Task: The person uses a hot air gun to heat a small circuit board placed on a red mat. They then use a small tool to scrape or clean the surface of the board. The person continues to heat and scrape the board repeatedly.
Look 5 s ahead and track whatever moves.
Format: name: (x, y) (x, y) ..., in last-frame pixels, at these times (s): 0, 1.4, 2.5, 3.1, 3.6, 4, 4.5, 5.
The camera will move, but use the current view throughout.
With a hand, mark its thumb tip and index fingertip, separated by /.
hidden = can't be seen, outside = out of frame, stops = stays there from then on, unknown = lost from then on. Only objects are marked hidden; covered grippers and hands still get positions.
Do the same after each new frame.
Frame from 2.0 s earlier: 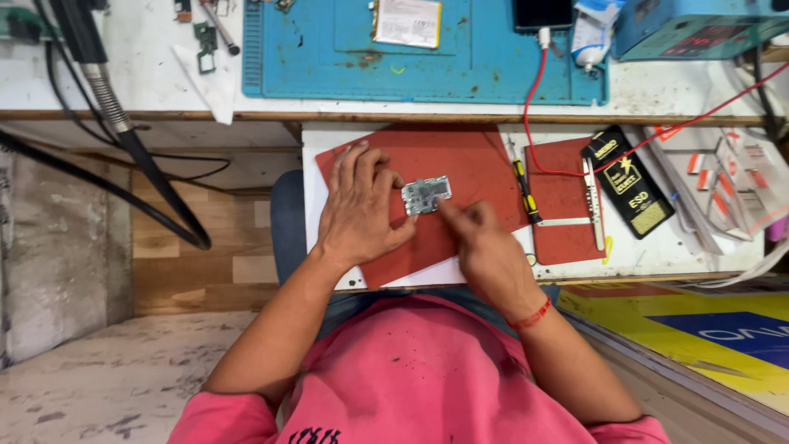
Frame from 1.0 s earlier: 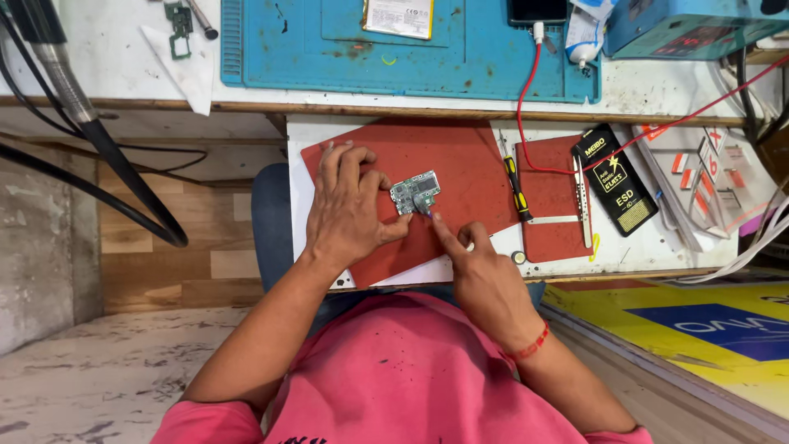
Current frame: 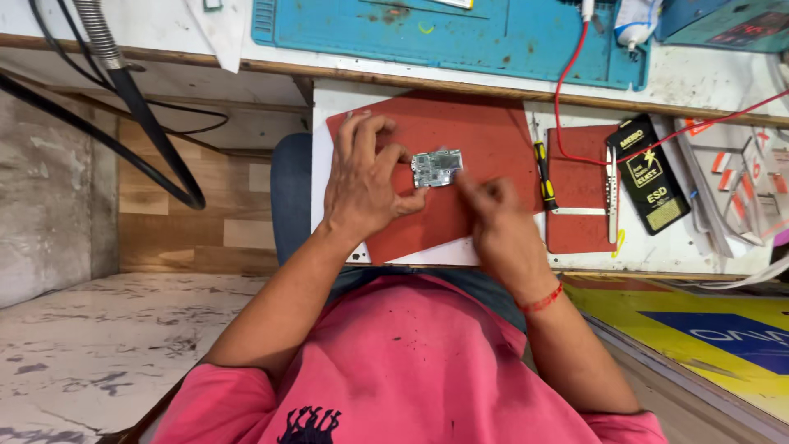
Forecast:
small purple-handled cleaning brush: (451, 168) (425, 180) (455, 155) (439, 179) (453, 167) (435, 187) (442, 176) (449, 154)
right hand: (478, 212)/(460, 174) (470, 213)/(442, 178) (473, 209)/(457, 175) (475, 214)/(451, 177) (483, 221)/(455, 179) (475, 222)/(448, 183) (476, 216)/(451, 178) (481, 210)/(454, 170)

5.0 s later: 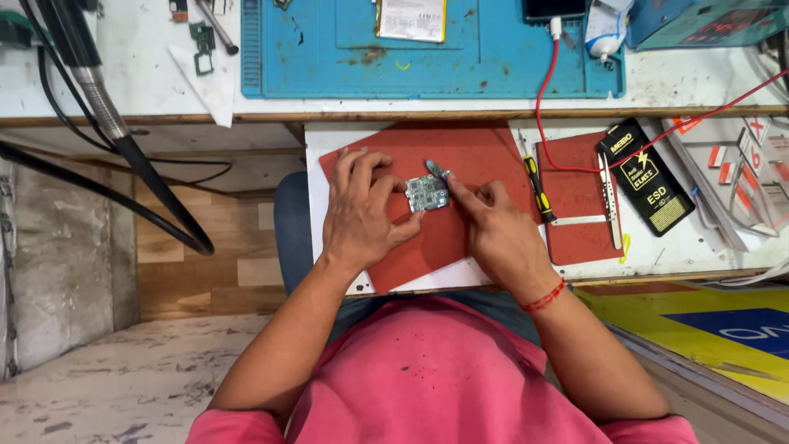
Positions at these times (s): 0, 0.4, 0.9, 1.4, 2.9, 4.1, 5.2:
small purple-handled cleaning brush: (438, 171) (451, 170) (429, 196) (437, 177) (432, 186) (447, 183) (443, 201)
left hand: (419, 215)/(402, 188) (418, 212)/(400, 183) (418, 208)/(401, 180) (444, 293)/(443, 298) unknown
right hand: (474, 224)/(444, 186) (475, 229)/(446, 194) (469, 225)/(446, 190) (463, 218)/(449, 189) (459, 222)/(447, 197) (468, 228)/(450, 192) (482, 242)/(454, 194)

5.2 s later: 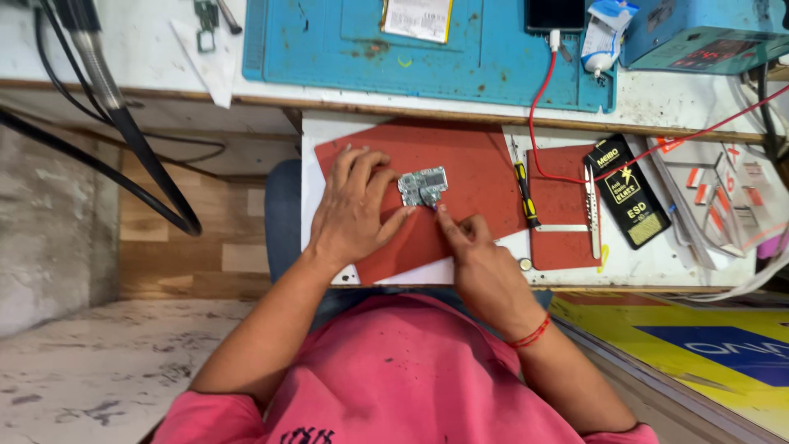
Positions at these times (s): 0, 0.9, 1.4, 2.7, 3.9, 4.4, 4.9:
small purple-handled cleaning brush: (433, 201) (413, 184) (419, 201) (444, 168) (443, 168) (436, 170) (429, 186)
right hand: (468, 244)/(444, 195) (454, 222)/(430, 182) (465, 235)/(434, 195) (468, 225)/(445, 189) (467, 226)/(440, 190) (462, 219)/(437, 184) (459, 229)/(436, 188)

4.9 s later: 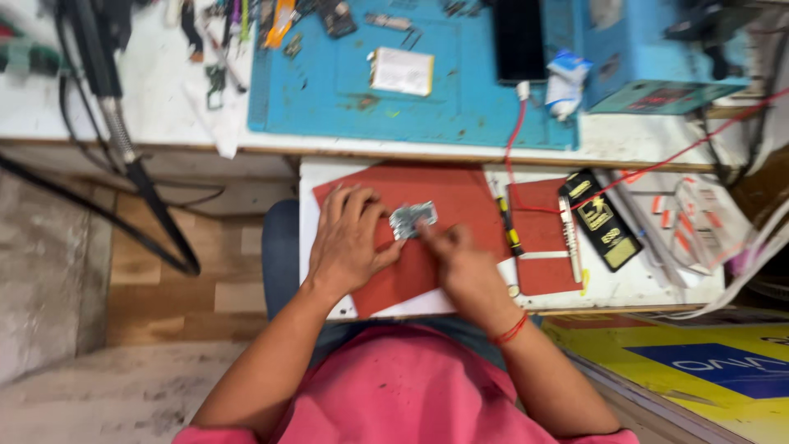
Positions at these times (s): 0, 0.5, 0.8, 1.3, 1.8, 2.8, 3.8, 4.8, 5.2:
small purple-handled cleaning brush: (415, 220) (418, 226) (403, 234) (405, 237) (405, 236) (407, 234) (418, 218) (426, 208) (419, 230)

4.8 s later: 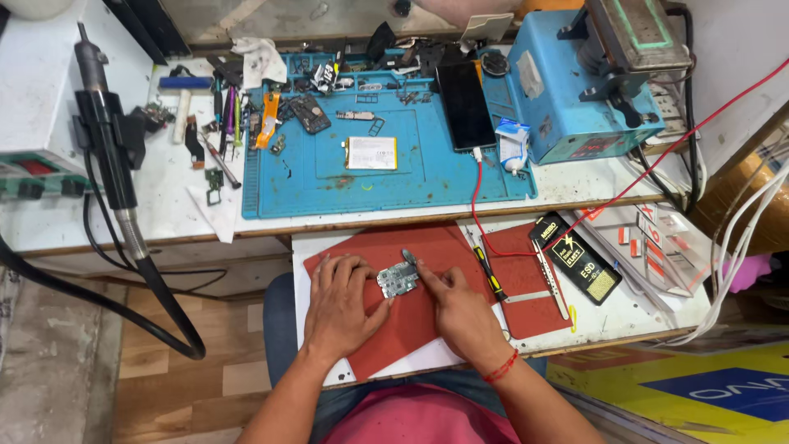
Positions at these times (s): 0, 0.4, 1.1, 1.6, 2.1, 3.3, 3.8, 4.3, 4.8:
small purple-handled cleaning brush: (412, 259) (408, 279) (396, 289) (396, 284) (415, 266) (408, 284) (398, 284) (405, 279) (410, 268)

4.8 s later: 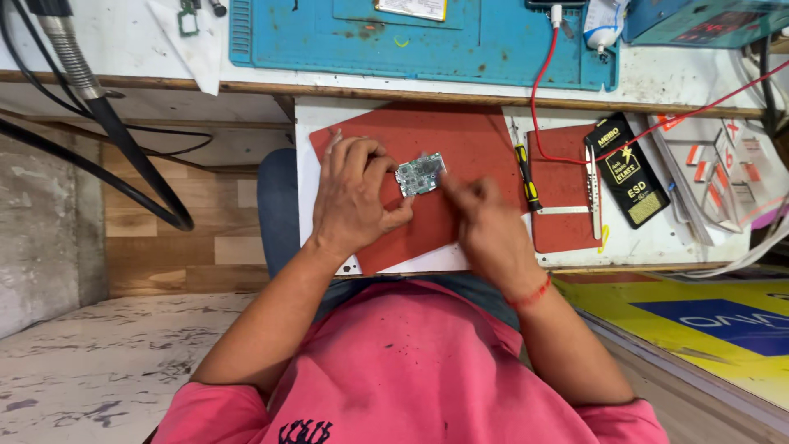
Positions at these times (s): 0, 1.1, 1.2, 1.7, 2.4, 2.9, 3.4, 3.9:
small purple-handled cleaning brush: (435, 170) (432, 166) (420, 195) (435, 159) (429, 161) (440, 151) (431, 176) (410, 156)
right hand: (465, 222)/(436, 183) (463, 216)/(440, 180) (453, 220)/(427, 188) (463, 214)/(434, 180) (456, 214)/(428, 179) (462, 207)/(440, 170) (462, 219)/(441, 181) (446, 212)/(423, 175)

